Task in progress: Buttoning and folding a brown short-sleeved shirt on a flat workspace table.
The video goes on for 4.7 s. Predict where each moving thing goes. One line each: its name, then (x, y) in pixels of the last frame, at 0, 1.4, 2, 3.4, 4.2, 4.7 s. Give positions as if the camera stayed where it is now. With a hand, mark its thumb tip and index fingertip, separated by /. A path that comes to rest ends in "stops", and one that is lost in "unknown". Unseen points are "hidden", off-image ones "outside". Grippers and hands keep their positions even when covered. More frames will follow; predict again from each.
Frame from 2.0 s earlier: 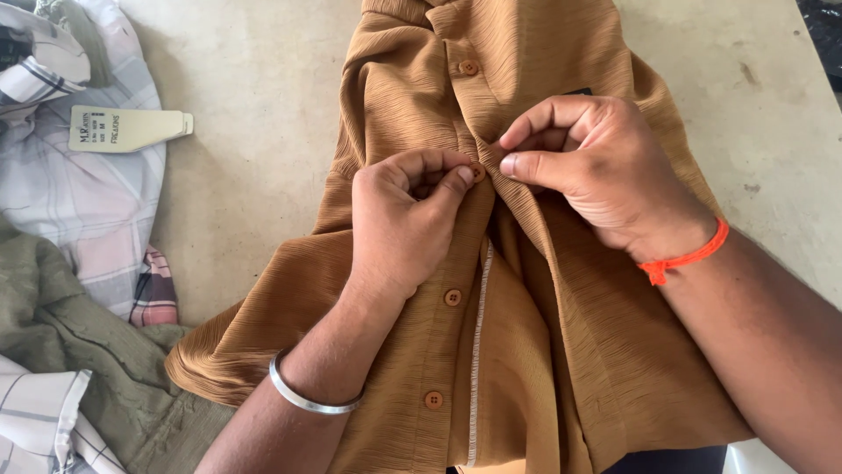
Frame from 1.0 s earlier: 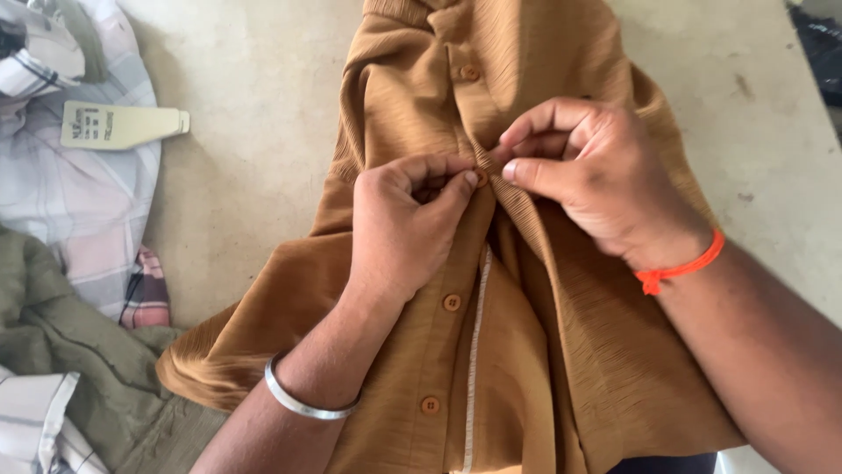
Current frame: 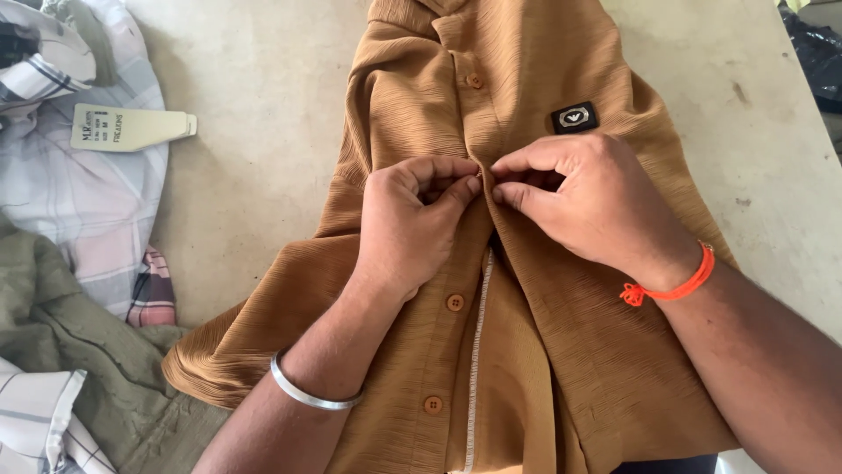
left hand: (476, 178)/(480, 171) (482, 187)/(480, 178) (481, 185)/(476, 174) (470, 221)/(460, 146) (464, 297)/(428, 285) (432, 284)/(424, 289)
right hand: (499, 186)/(494, 166) (493, 187)/(498, 175) (503, 181)/(502, 172) (488, 193)/(489, 148) (523, 281)/(559, 260) (526, 273)/(533, 266)

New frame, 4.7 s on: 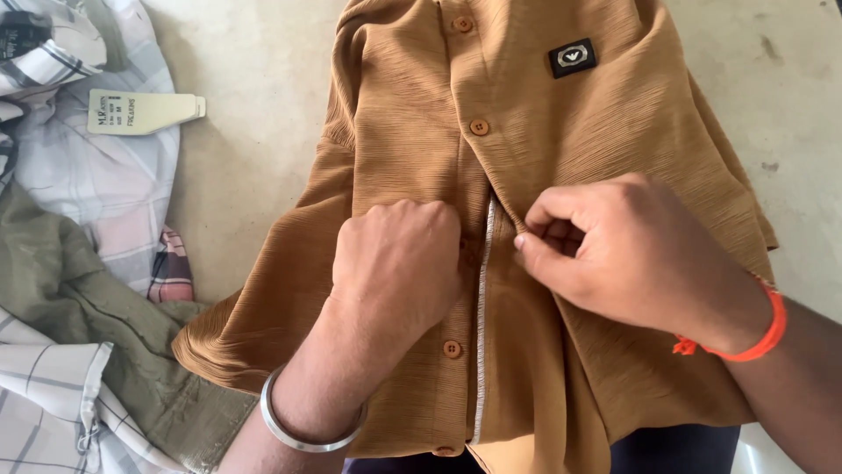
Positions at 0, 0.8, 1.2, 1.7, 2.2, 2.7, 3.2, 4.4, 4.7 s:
brown short-sleeved shirt: (495, 237) (503, 250) (499, 255) (506, 252) (507, 258) stops
left hand: (432, 254)/(423, 260) (477, 249)/(471, 245) (480, 250)/(486, 242) (494, 269)/(483, 240) (500, 282)/(493, 257) (503, 277)/(488, 253) (501, 276)/(485, 253) (491, 280)/(491, 261) (503, 279)/(497, 261)
right hand: (526, 239)/(534, 232) (502, 251)/(511, 248) (505, 257)/(512, 255) (528, 247)/(522, 245) (526, 258)/(530, 260) (521, 255)/(521, 249) (522, 254)/(513, 253) (513, 322)/(511, 257) (512, 287)/(523, 246)

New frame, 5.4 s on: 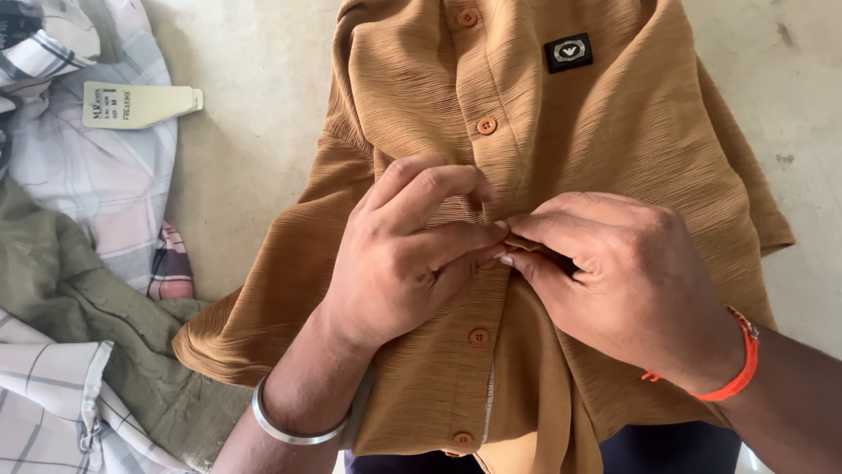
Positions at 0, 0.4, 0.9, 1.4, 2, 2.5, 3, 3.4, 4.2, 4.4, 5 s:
brown short-sleeved shirt: (508, 234) (509, 235) (514, 232) (516, 226) (506, 228) (501, 224) (465, 86) (465, 118) (530, 125) (516, 123) (536, 137)
left hand: (497, 253)/(500, 226) (491, 237)/(491, 215) (498, 230)/(495, 205) (497, 248)/(492, 234) (490, 247)/(501, 216) (463, 224)/(438, 139) (426, 31)/outside outside/(437, 383) (394, 456)/(412, 397) (406, 468)/(433, 403) outside/(486, 466)
right hand: (505, 250)/(515, 229) (510, 244)/(520, 225) (513, 243)/(520, 219) (534, 230)/(534, 223) (532, 232)/(541, 224) (528, 201)/(540, 123) outside (612, 317)/(641, 267) outside/(657, 419) (693, 453)/(679, 421) outside/(660, 465)

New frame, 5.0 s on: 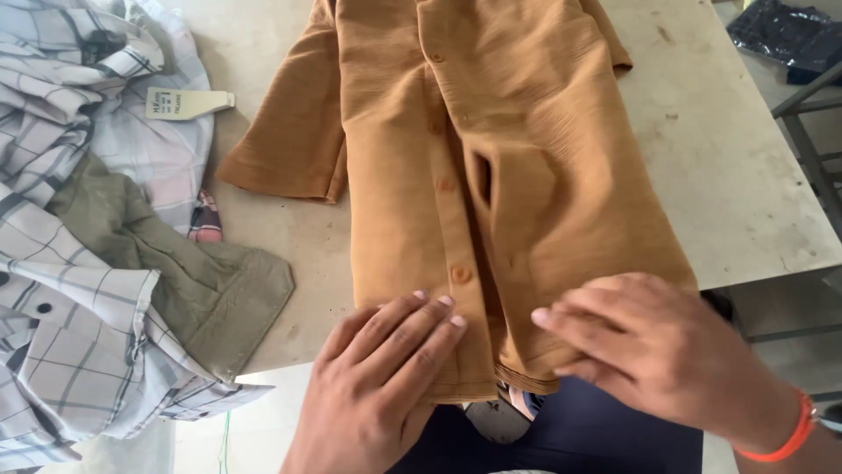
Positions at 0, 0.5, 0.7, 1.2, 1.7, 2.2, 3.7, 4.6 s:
brown short-sleeved shirt: (454, 100) (453, 96) (444, 98) (442, 94) (439, 105) (452, 111) (451, 124) (443, 163)
left hand: (415, 371)/(425, 309) (372, 343)/(350, 299) (349, 344)/(342, 317) (260, 347)/(212, 348) (295, 403)/(237, 350) (402, 383)/(395, 326) (454, 371)/(459, 332) (410, 190)/(409, 187)
right hand: (585, 355)/(562, 305) (639, 320)/(702, 268) (679, 327)/(684, 276) (748, 318)/(753, 316) (678, 362)/(709, 294) (584, 351)/(571, 307) (520, 362)/(518, 336) (435, 230)/(482, 234)

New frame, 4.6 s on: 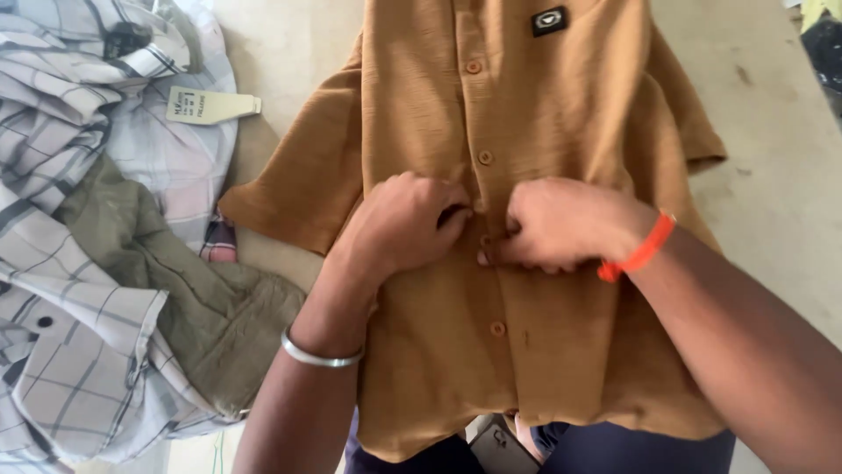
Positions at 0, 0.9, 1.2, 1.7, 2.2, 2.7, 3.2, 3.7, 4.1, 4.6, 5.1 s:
left hand: (459, 213)/(457, 207) (471, 257)/(446, 248) (473, 255)/(458, 248) (468, 250)/(464, 246) (475, 247)/(472, 235) (471, 243)/(476, 230) (475, 239)/(478, 231) (473, 238)/(476, 234) (472, 235)/(475, 231) (469, 220)/(476, 228) (471, 231)/(466, 230)
right hand: (482, 260)/(532, 268) (510, 257)/(540, 271) (500, 267)/(534, 263) (505, 251)/(543, 263) (498, 249)/(535, 252) (491, 249)/(516, 257) (491, 252)/(513, 253) (501, 247)/(520, 269) (518, 254)/(532, 270) (483, 248)/(494, 245) (483, 242)/(489, 235)

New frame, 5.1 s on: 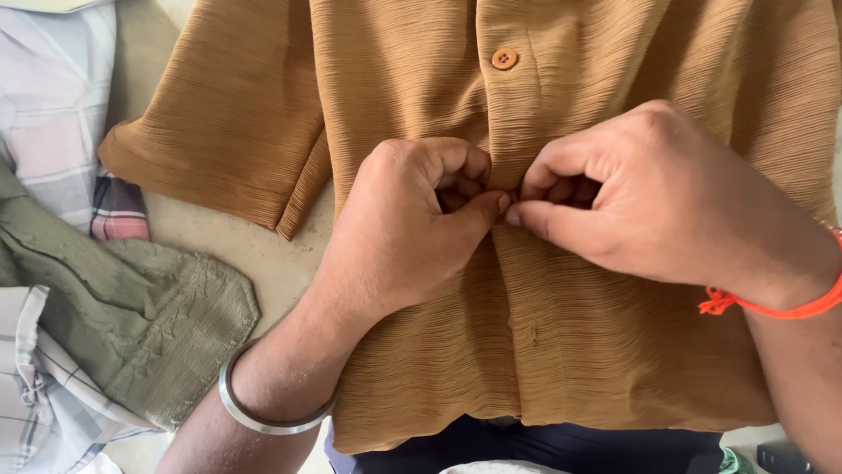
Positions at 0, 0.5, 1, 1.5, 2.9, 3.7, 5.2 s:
brown short-sleeved shirt: (510, 84) (519, 74) (514, 80) (514, 75) (507, 91) (514, 94) (489, 88)
left hand: (502, 199)/(493, 196) (512, 197)/(513, 193) (504, 179)/(490, 105) (523, 194)/(530, 139) (516, 202)/(520, 199) (529, 245)/(501, 236) (454, 190)/(428, 69)
right hand: (520, 218)/(526, 205) (536, 203)/(550, 207) (542, 199)/(545, 176) (529, 216)/(570, 183) (549, 191)/(591, 197) (556, 208)/(593, 212) (558, 97)/outside

